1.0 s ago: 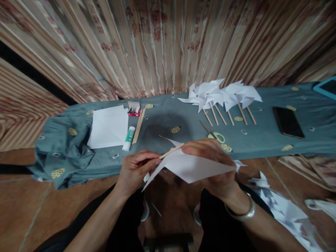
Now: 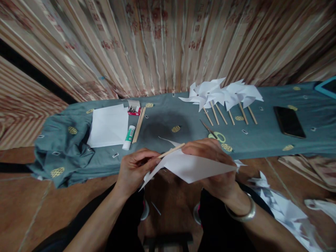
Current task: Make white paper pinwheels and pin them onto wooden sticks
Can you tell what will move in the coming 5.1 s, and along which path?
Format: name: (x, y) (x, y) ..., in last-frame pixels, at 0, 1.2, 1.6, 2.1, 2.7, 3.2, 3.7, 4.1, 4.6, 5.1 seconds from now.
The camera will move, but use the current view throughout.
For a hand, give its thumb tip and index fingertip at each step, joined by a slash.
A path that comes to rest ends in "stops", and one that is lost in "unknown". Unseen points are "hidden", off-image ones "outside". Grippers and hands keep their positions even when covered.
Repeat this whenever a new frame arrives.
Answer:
white paper pinwheel on a wooden stick: (183, 159) (183, 159) (183, 157) (182, 162) (181, 164) (180, 164) (178, 160) (171, 148) (167, 139) (162, 116)
left hand: (161, 159)/(161, 159) (162, 157)/(161, 159) (157, 157)/(160, 158) (151, 161)/(156, 159) (146, 165)/(151, 163) (136, 175)/(150, 165) unknown
right hand: (189, 160)/(184, 154) (187, 162)/(184, 154) (190, 155)/(186, 152) (191, 160)/(183, 147) (190, 161)/(180, 153) (191, 163)/(180, 155) (183, 159)/(177, 153) (176, 149)/(171, 147) (174, 140)/(176, 125) (192, 129)/(201, 112)

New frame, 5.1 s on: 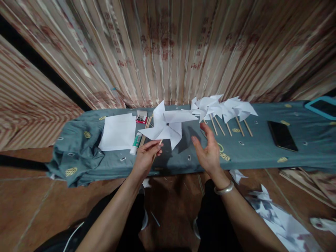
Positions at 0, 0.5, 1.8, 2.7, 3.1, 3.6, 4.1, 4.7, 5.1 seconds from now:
white paper pinwheel on a wooden stick: (168, 125) (166, 116) (172, 114) (182, 119) (181, 119) (182, 119) (185, 122) (178, 118) (181, 119)
left hand: (164, 145)/(161, 141) (169, 139)/(165, 135) (174, 147)/(170, 144) (180, 152)/(176, 149) (180, 151)/(176, 148) (180, 151)/(177, 148) (180, 154)/(177, 151) (178, 152)/(174, 148) (178, 152)/(175, 148)
right hand: (194, 138)/(201, 124) (162, 160)/(162, 162) (183, 143)/(181, 146) (201, 131)/(196, 131) (193, 134)/(191, 139) (180, 142)/(181, 149) (208, 130)/(207, 123) (191, 137)/(189, 143) (178, 148)/(177, 155)

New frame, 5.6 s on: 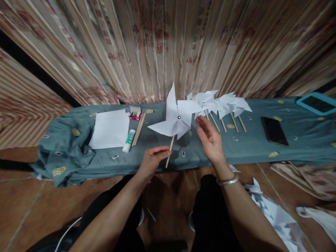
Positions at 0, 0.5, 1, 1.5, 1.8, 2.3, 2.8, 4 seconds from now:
white paper pinwheel on a wooden stick: (179, 118) (179, 118) (178, 119) (177, 118) (178, 118) (168, 106) (168, 100) (179, 99)
left hand: (173, 152)/(171, 148) (173, 152)/(170, 148) (173, 152)/(170, 148) (173, 151)/(170, 147) (174, 150)/(172, 148) (172, 143)/(169, 141) (173, 137)/(172, 135) (161, 135)/(161, 133)
right hand: (197, 128)/(198, 116) (182, 134)/(183, 130) (187, 132)/(189, 128) (180, 136)/(181, 141) (170, 143)/(169, 148) (172, 149)/(174, 154) (167, 146)/(169, 151) (184, 128)/(189, 135)

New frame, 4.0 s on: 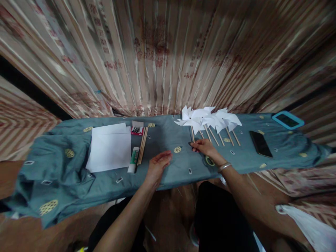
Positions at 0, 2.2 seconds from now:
white paper pinwheel on a wooden stick: (190, 120) (170, 134)
left hand: (175, 156)/(171, 153) (201, 220)/(195, 232)
right hand: (189, 143)/(193, 150) (114, 144)/(121, 150)

